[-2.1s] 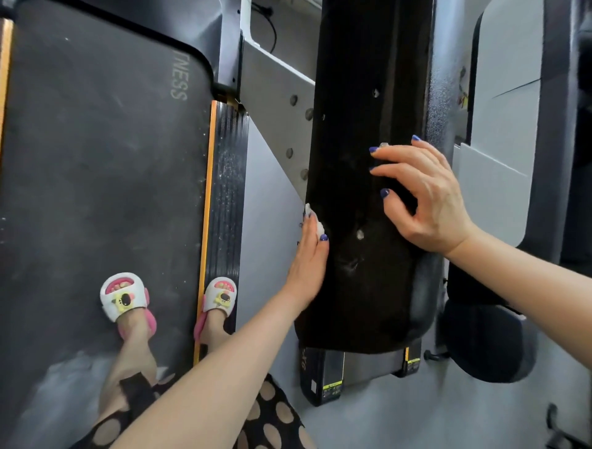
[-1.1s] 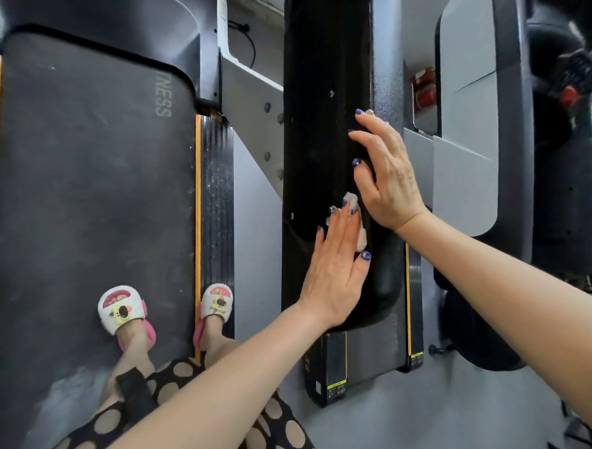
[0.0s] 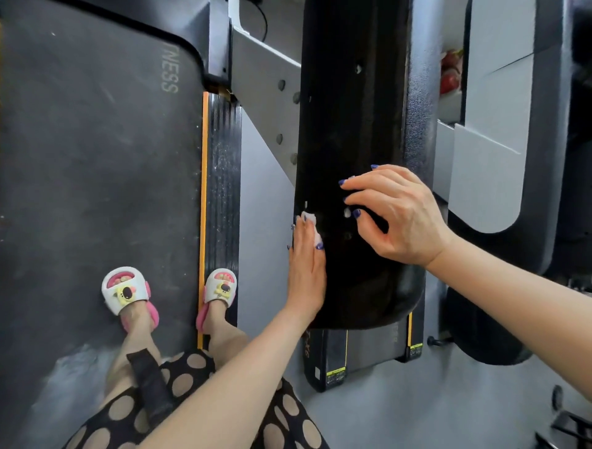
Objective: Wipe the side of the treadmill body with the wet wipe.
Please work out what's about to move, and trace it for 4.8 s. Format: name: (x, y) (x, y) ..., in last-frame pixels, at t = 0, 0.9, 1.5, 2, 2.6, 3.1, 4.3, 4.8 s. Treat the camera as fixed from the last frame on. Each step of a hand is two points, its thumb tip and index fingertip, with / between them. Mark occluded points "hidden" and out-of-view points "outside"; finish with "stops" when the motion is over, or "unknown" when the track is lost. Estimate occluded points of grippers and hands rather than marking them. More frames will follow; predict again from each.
white wet wipe: (312, 228) (356, 287) (331, 268) (310, 245) (307, 242) (303, 273) (341, 331) (351, 307)
left hand: (322, 241)/(306, 214) (369, 311)/(350, 270) (348, 289)/(324, 248) (315, 260)/(303, 234) (311, 255)/(304, 226) (312, 285)/(304, 258) (359, 332)/(324, 327) (371, 300)/(341, 311)
right hand: (358, 205)/(348, 200) (367, 196)/(361, 175) (359, 211)/(350, 206) (354, 242)/(346, 240) (352, 251)/(341, 248) (339, 267)/(324, 252) (362, 311)/(344, 296) (366, 299)/(349, 281)

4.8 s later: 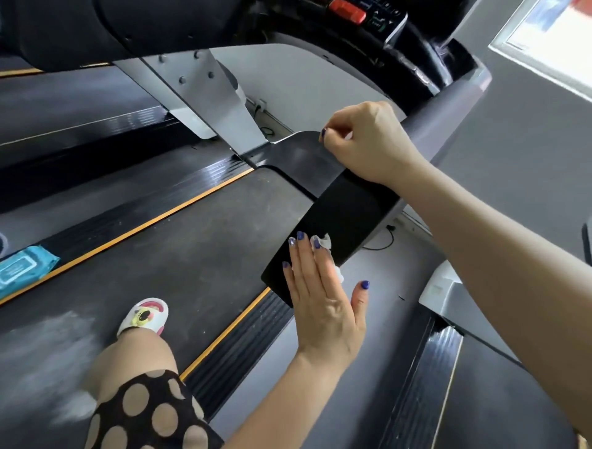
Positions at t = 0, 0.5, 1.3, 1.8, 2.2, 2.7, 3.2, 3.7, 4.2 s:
white wet wipe: (328, 254) (344, 243) (392, 208) (447, 245) (389, 229) (403, 217) (370, 243) (349, 265) (338, 267)
left hand: (359, 274)/(315, 244) (365, 275)/(333, 229) (367, 228)/(388, 172) (371, 232)/(403, 178) (389, 203)/(406, 167) (388, 201)/(404, 167) (385, 206)/(400, 173) (388, 211)/(406, 176) (386, 212)/(402, 179)
right hand: (331, 127)/(328, 140) (368, 135)/(357, 145) (400, 237)/(393, 221) (430, 250)/(445, 245) (381, 241)/(392, 211) (399, 220)/(410, 200) (378, 251)/(376, 226) (347, 265)/(372, 253) (330, 276)/(354, 256)

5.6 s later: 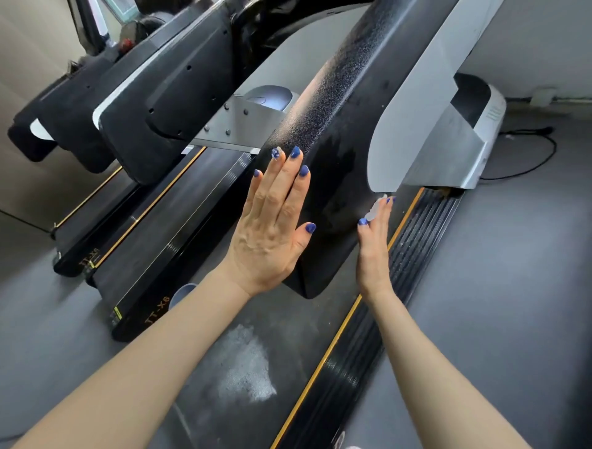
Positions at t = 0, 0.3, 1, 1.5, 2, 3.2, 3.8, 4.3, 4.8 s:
white wet wipe: (375, 211) (333, 245) (343, 183) (337, 161) (340, 124) (375, 144) (372, 158) (372, 176) (373, 208)
left hand: (304, 212)/(298, 166) (305, 210)/(298, 166) (302, 213)/(297, 164) (305, 209)/(293, 162) (323, 180)/(318, 130) (342, 147)/(348, 100) (354, 130)/(368, 84) (359, 131)/(369, 86) (364, 138)/(375, 92)
right hand: (360, 219)/(382, 198) (315, 262)/(344, 226) (333, 194)/(355, 157) (332, 177)/(342, 119) (338, 141)/(340, 85) (367, 165)/(374, 131) (356, 197)/(377, 147) (373, 216)/(371, 171) (388, 218)/(370, 202)

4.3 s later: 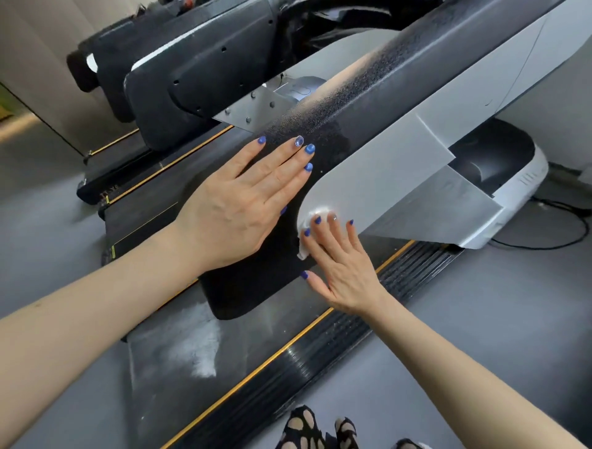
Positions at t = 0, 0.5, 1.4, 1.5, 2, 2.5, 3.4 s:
white wet wipe: (312, 228) (316, 254) (341, 218) (337, 184) (322, 143) (337, 117) (362, 166)
right hand: (304, 266)/(307, 225) (330, 267)/(311, 249) (337, 231)/(338, 196) (337, 203)/(338, 163) (335, 131)/(319, 96) (350, 105)/(340, 78) (351, 174)/(388, 137)

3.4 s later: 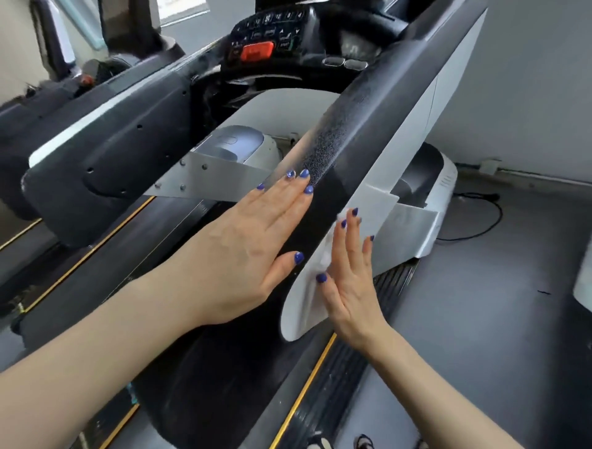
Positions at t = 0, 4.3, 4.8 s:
white wet wipe: (331, 248) hidden (382, 177)
left hand: (299, 247)/(305, 188) (349, 176)/(351, 125) (375, 164)/(374, 119)

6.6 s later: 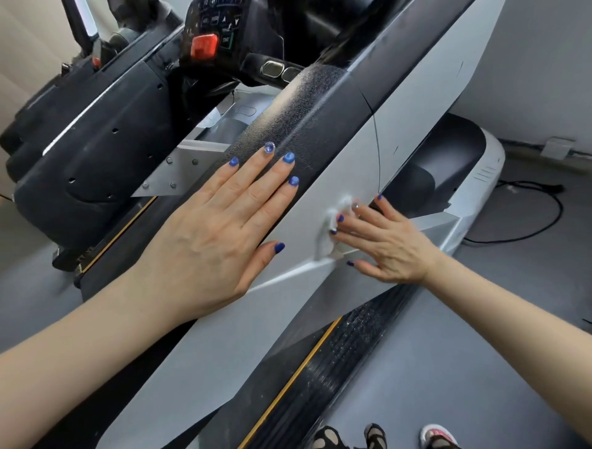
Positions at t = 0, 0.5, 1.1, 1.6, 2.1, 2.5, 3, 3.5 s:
white wet wipe: (337, 225) (338, 232) (361, 207) (347, 199) (318, 148) (329, 135) (350, 151) (354, 176)
left hand: (279, 230)/(284, 169) (281, 234)/(285, 169) (283, 237)/(286, 169) (282, 238)/(288, 169) (269, 223)/(268, 154) (269, 214)/(267, 147) (312, 170)/(312, 105) (329, 156)/(334, 95)
right hand: (349, 252)/(331, 220) (361, 239)/(335, 223) (363, 243)/(354, 203) (329, 234)/(349, 191) (312, 196)/(320, 143) (325, 182)/(339, 127) (340, 186)/(359, 134) (337, 207)/(361, 164)

